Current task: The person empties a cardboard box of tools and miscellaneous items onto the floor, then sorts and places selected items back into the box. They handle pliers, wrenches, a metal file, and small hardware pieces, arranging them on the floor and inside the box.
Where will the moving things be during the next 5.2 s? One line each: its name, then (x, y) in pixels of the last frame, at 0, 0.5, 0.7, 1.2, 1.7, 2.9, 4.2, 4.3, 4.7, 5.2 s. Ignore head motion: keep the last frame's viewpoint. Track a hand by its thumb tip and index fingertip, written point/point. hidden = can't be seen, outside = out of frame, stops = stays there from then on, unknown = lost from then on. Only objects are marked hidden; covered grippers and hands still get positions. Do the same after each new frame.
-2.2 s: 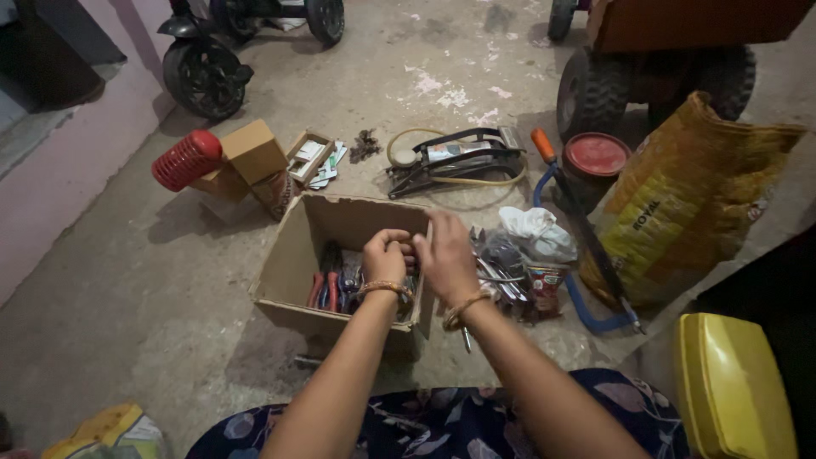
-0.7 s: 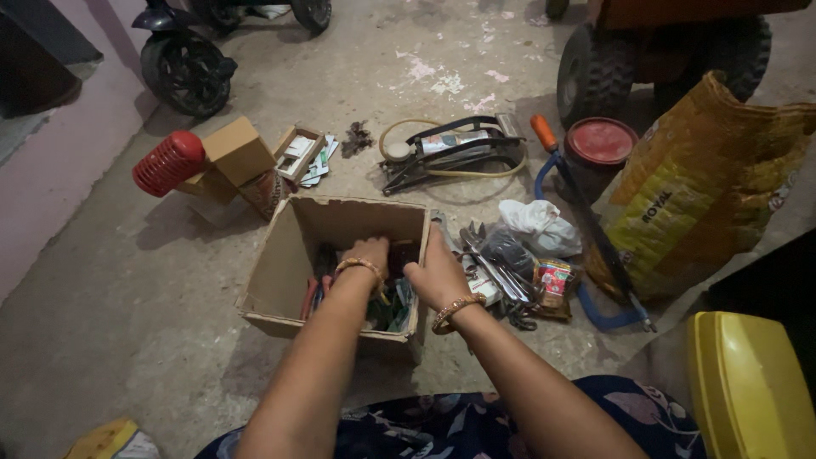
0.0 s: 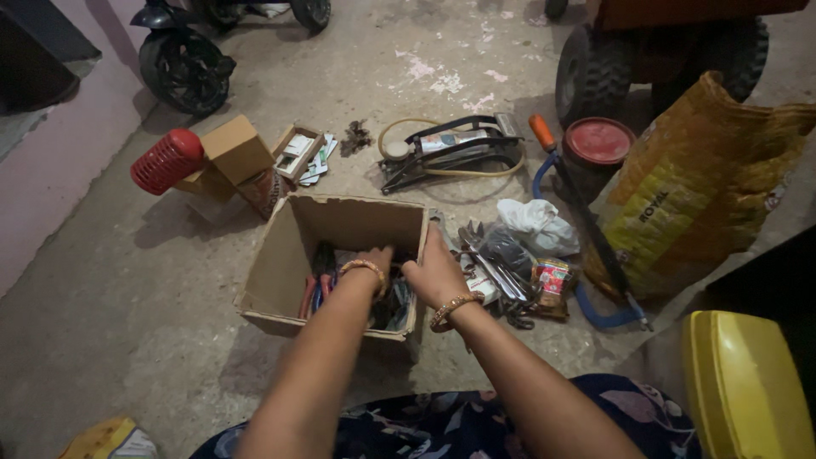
yellow-handled pliers: hidden hidden (395, 281) (381, 243) (460, 199) (429, 266) stops
left hand: (376, 291)/(384, 256) (380, 288)/(384, 272) (374, 299)/(379, 282) (374, 226)/(379, 226) (405, 182)/(429, 145) (335, 270)/(329, 249) (341, 273)/(333, 261) (340, 272)/(333, 259) (339, 271)/(333, 259) (337, 245)/(328, 231)
right hand: (409, 264)/(427, 223) (411, 264)/(424, 225) (412, 264)/(426, 228) (412, 228)/(433, 193) (502, 190)/(498, 184) (440, 218)/(443, 205) (374, 268)/(374, 264) stops

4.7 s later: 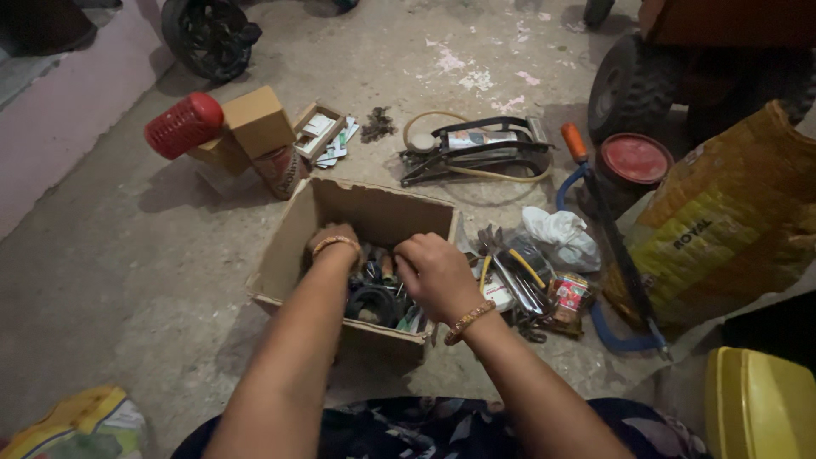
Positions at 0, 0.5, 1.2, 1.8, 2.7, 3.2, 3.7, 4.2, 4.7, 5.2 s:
red-handled pliers: hidden (337, 285) (525, 181) (515, 268) (536, 294) stops
blue-handled pliers: hidden hidden hidden hidden hidden hidden (348, 290) (342, 275) (362, 234) (522, 169)
left hand: (352, 257)/(346, 243) (354, 230)/(345, 214) (476, 149)/(443, 126) (343, 223)/(337, 218) (347, 273)/(342, 267) (337, 275)/(332, 267) (353, 268)/(348, 258) (339, 268)/(336, 252) (355, 236)/(358, 197) (472, 196)/(503, 142)
right hand: (399, 262)/(400, 257) (402, 263)/(402, 256) (504, 195)/(506, 184) (517, 248)/(538, 251) (445, 231)/(449, 216) (444, 235)/(445, 216) (438, 239)/(441, 218) (444, 237)/(446, 217) (440, 231)/(443, 211) (488, 184)/(488, 167)

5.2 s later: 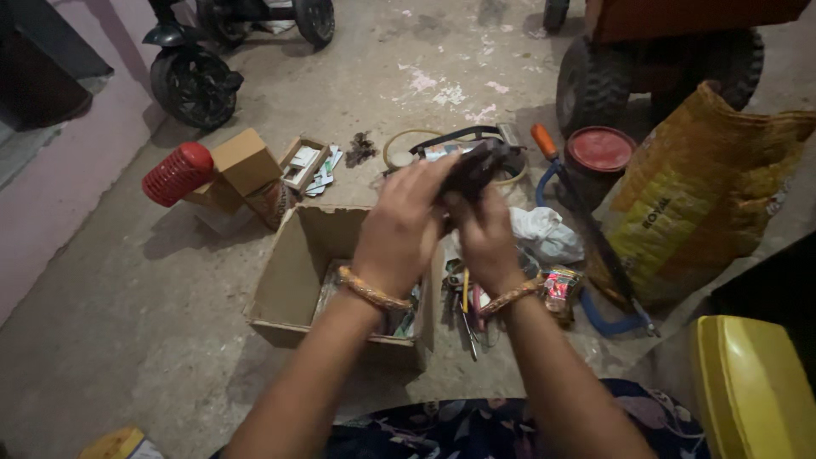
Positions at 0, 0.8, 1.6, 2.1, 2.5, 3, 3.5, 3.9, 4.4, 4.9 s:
blue-handled pliers: (467, 179) (492, 275) (487, 281) (484, 293) stops
thick black rubber ring: (370, 318) (370, 318) (373, 315) (364, 295) (387, 210) (493, 235) (498, 254) stops
left hand: (431, 208)/(448, 157) (358, 300)/(361, 276) (352, 308)/(363, 275) (351, 291)/(351, 275) (372, 197)/(358, 186) (432, 199)/(416, 198) (373, 248)/(372, 239) unknown
right hand: (450, 196)/(450, 180) (496, 254)/(515, 255) (480, 247)/(493, 242) (482, 236)/(492, 232) (464, 208)/(465, 194) (518, 233)/(513, 216) (485, 225)/(495, 204) (408, 242)/(403, 232) (401, 252)/(397, 244) (404, 244)/(401, 234)

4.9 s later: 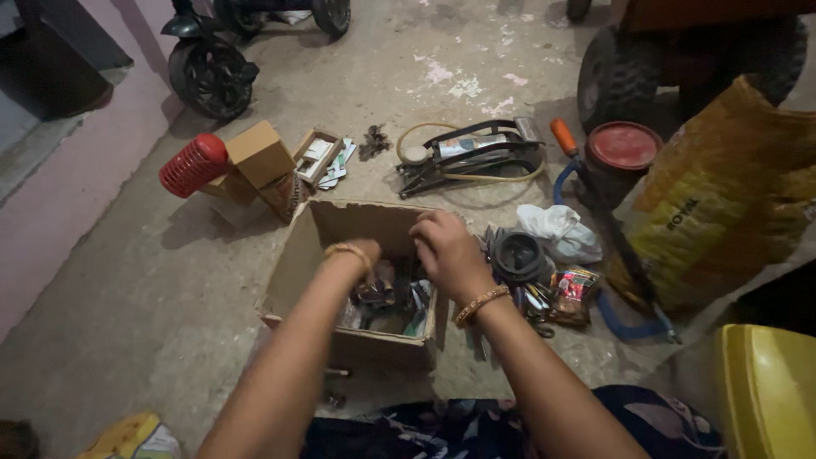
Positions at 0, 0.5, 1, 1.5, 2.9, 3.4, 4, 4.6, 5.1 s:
dark rubber ring: (372, 277) (480, 215) (523, 259) (523, 259) (523, 259) (523, 259) (523, 259) (523, 259) hidden
bundle of green and white packets: (418, 309) (418, 309) (418, 309) (415, 318) (404, 286) (383, 246) (449, 215) (560, 225) (582, 251)
metal hose clamp: hidden hidden hidden hidden hidden hidden hidden (427, 207) (517, 248)
left hand: (358, 289)/(363, 273) (423, 214)/(423, 196) (413, 260)/(413, 253) (422, 300)/(415, 289) (400, 272)/(404, 268) (375, 229)/(377, 227) (400, 223)/(398, 223) (432, 180)/(440, 186) (494, 206)/(499, 212)
right hand: (417, 243)/(415, 232) (499, 206)/(502, 185) (527, 225)/(545, 201) (470, 224)/(476, 208) (468, 227)/(475, 209) (415, 237)/(428, 224) (450, 211)/(461, 188) (539, 228)/(559, 207) (510, 231)/(501, 211)

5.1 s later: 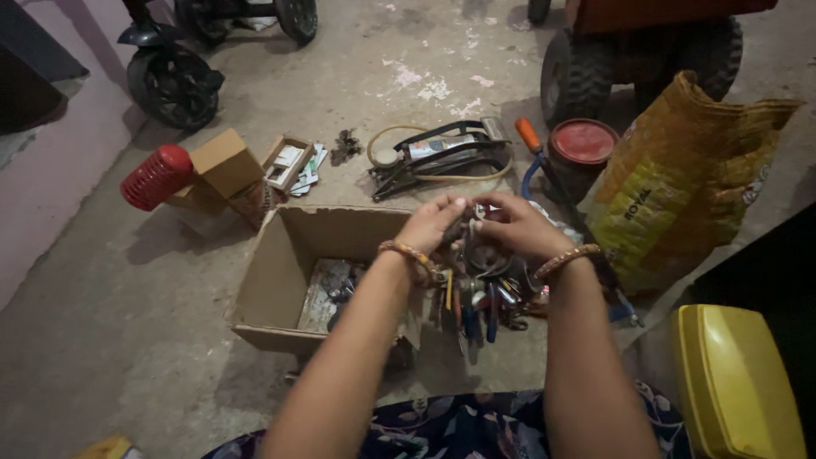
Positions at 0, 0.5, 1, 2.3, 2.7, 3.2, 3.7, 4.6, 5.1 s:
bundle of green and white packets: (548, 242) (569, 265) stops
thin black rubber ring: (351, 314) (351, 314) (351, 314) (442, 208) (499, 238) (481, 253) stops
orange-handled screwdriver: (364, 280) (364, 280) (364, 280) (364, 280) hidden hidden hidden (409, 219) (427, 236)
left hand: (460, 202)/(466, 208) (475, 249)/(472, 234) (382, 258)/(383, 266) (367, 236)/(370, 222) (355, 290)/(359, 265) (366, 299)/(364, 285) (361, 296)/(362, 283) (396, 227)/(402, 220) (409, 238)/(404, 212)
right hand: (476, 226)/(467, 207) (517, 236)/(522, 217) (471, 208)/(476, 184) (463, 198)/(460, 179) (509, 221)/(515, 206) (477, 213)/(490, 191) (464, 213)/(473, 192) (411, 218)/(407, 209) (483, 211)/(491, 209)

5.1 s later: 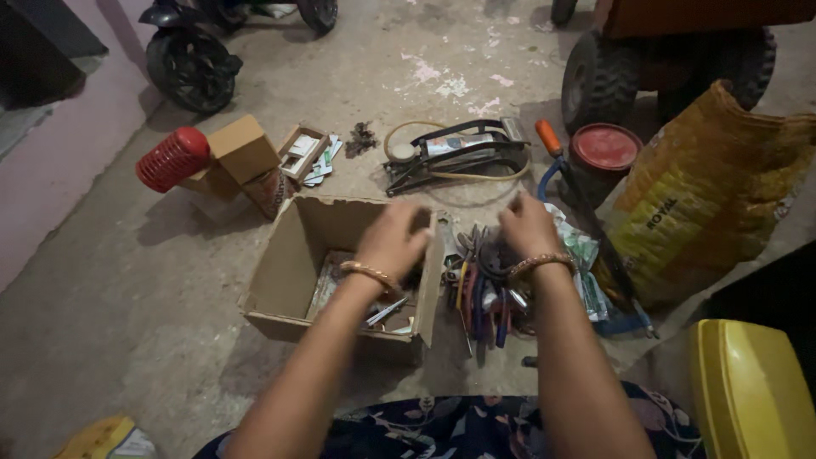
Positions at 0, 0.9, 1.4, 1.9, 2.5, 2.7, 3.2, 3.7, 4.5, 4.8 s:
open cardboard box: (342, 273) (337, 277) (325, 260) (348, 231) (385, 261) (376, 260) stops
orange-handled screwdriver: (447, 233) (479, 270) stops
left hand: (427, 235)/(422, 208) (267, 276)/(261, 267) (251, 260)/(254, 242) (273, 205)/(285, 189) (351, 199)/(373, 183) (350, 197)/(372, 178) (345, 198)/(361, 180) (345, 194)/(360, 184) stops
right hand: (500, 211)/(508, 209) (412, 245)/(427, 223) (420, 253)/(400, 234) (435, 262)/(431, 249) (415, 284)/(404, 262) (386, 301)/(380, 285) (377, 302)/(378, 293) (464, 244)/(472, 231) (370, 262)/(373, 263) (369, 259)/(371, 261)

